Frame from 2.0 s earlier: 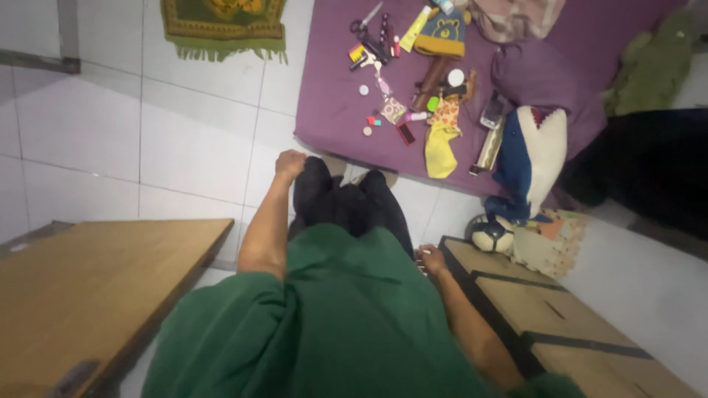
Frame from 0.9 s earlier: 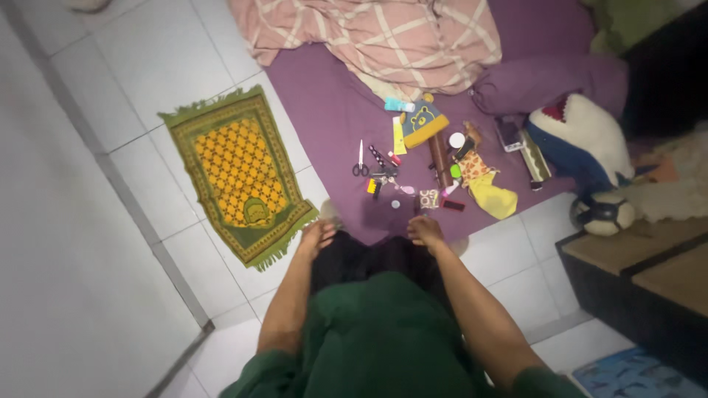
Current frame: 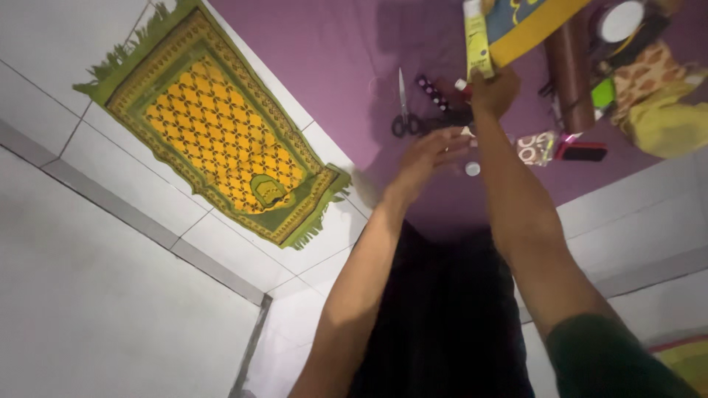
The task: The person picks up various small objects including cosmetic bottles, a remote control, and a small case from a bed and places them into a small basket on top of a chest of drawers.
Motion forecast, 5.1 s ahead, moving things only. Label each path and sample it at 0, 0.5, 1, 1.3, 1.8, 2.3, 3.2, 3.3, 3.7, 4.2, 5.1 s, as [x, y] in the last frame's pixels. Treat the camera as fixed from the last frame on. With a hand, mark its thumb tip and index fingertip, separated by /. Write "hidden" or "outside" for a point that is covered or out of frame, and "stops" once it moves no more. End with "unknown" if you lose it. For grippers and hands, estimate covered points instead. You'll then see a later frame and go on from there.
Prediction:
yellow cosmetic tube: [477, 44] [463, 178] outside outside outside outside hidden hidden hidden hidden hidden
left hand: [439, 137]/[451, 128] [387, 207]/[394, 192] outside outside outside outside unknown
right hand: [472, 71]/[485, 69] [484, 194]/[485, 193] outside outside outside outside unknown

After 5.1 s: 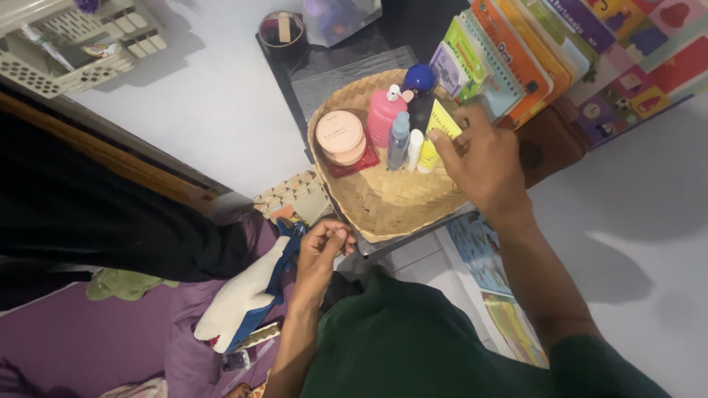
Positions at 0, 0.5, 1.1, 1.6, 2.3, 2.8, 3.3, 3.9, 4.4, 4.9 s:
yellow cosmetic tube: [438, 135] [364, 80] stops
left hand: [344, 231]/[349, 231] [340, 230]/[343, 236] [424, 311]/[420, 310] [449, 321]/[439, 327] outside outside outside outside outside outside
right hand: [433, 134]/[453, 119] [482, 152]/[500, 136] [570, 336]/[581, 336] outside outside outside outside outside outside outside

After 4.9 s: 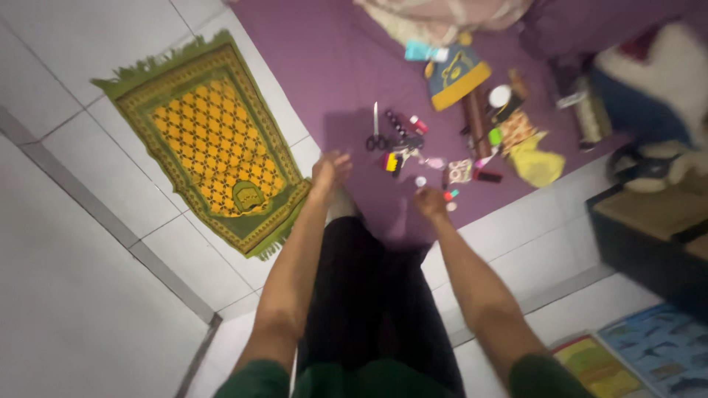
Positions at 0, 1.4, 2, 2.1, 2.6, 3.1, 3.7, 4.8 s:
black polka-dot tube: [396, 124] [466, 390] outside outside outside outside outside outside
left hand: [334, 156]/[340, 151] [443, 383]/[460, 363] outside outside outside outside outside outside
right hand: [413, 189]/[415, 189] [464, 395]/[467, 389] outside outside outside outside outside outside

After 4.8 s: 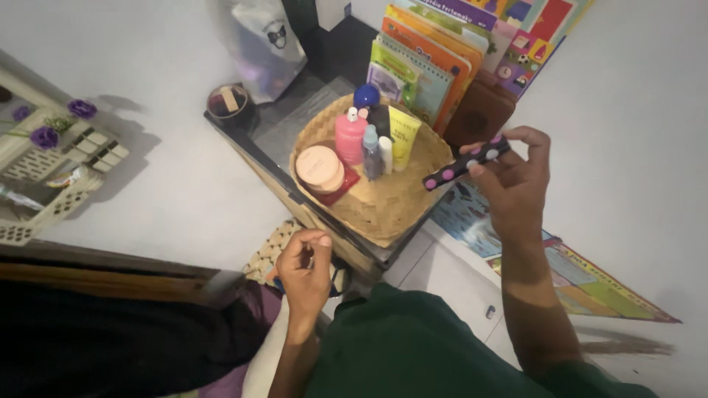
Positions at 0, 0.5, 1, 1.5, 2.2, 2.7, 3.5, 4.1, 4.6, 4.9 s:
black polka-dot tube: [467, 163] [355, 226] [341, 245] [347, 248] [346, 238] [336, 242] [432, 180] [400, 158] [399, 177] [342, 189]
left hand: [327, 237]/[326, 236] [343, 243]/[332, 211] [318, 263]/[319, 245] [317, 265]/[323, 249] [315, 256]/[316, 234] [312, 258]/[311, 233] [299, 253]/[297, 229] [270, 242]/[272, 238] stops
right hand: [472, 166]/[505, 133] [381, 225]/[402, 199] [366, 248]/[382, 225] [374, 251]/[393, 230] [382, 238]/[399, 218] [364, 249]/[372, 229] [434, 183]/[475, 170] [410, 157]/[413, 136] [408, 177]/[409, 149] [352, 197]/[348, 177]

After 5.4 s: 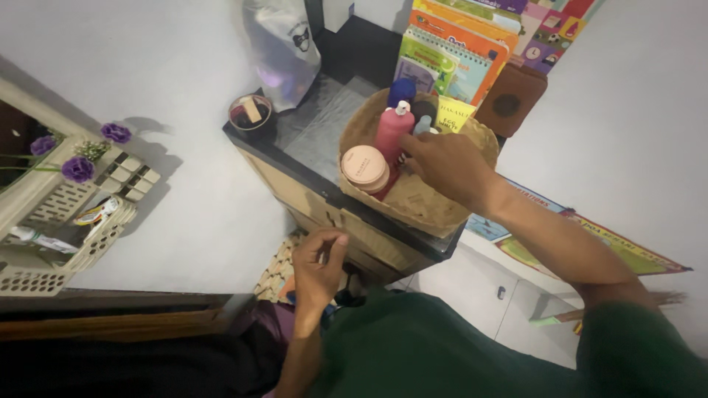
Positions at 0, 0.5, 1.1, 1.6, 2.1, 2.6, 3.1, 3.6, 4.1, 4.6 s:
black polka-dot tube: [404, 158] [398, 159] [417, 147] [417, 147] hidden hidden hidden hidden hidden hidden
left hand: [343, 237]/[342, 237] [344, 236]/[343, 238] [358, 230]/[356, 231] [515, 326]/[513, 332] [693, 351]/[687, 361] outside/[677, 387] outside outside outside outside
right hand: [410, 163]/[408, 147] [403, 160]/[401, 150] [481, 136]/[486, 123] [681, 252]/[672, 243] outside outside outside outside outside outside

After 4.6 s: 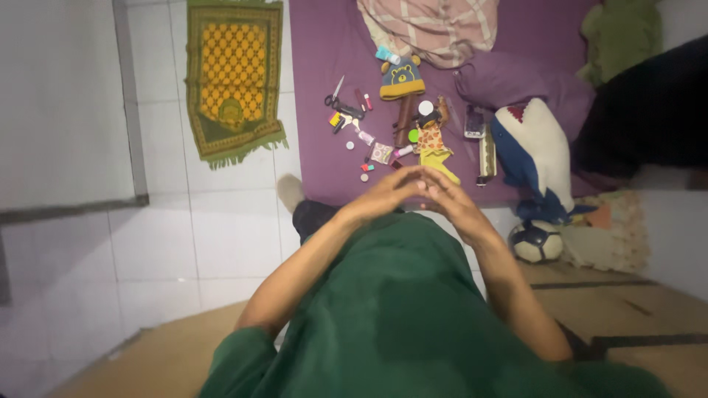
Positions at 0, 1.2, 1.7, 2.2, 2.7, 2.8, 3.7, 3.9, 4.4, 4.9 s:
dark red lip gloss tube: hidden [358, 89] [371, 85] [345, 230] [280, 311] [273, 316] [242, 392] [269, 397] outside outside
small pink tube with white cap: [367, 102] [367, 102] hidden hidden hidden hidden outside outside outside outside
left hand: [422, 184]/[425, 168] [318, 158]/[316, 161] [282, 151]/[282, 157] [322, 173]/[316, 179] [297, 256]/[296, 243] [292, 264]/[291, 252] outside/[229, 393] outside outside outside
right hand: [433, 188]/[424, 170] [355, 137]/[362, 132] [368, 91]/[375, 81] [339, 228]/[342, 229] [265, 324]/[272, 320] [256, 328]/[262, 324] outside outside outside outside

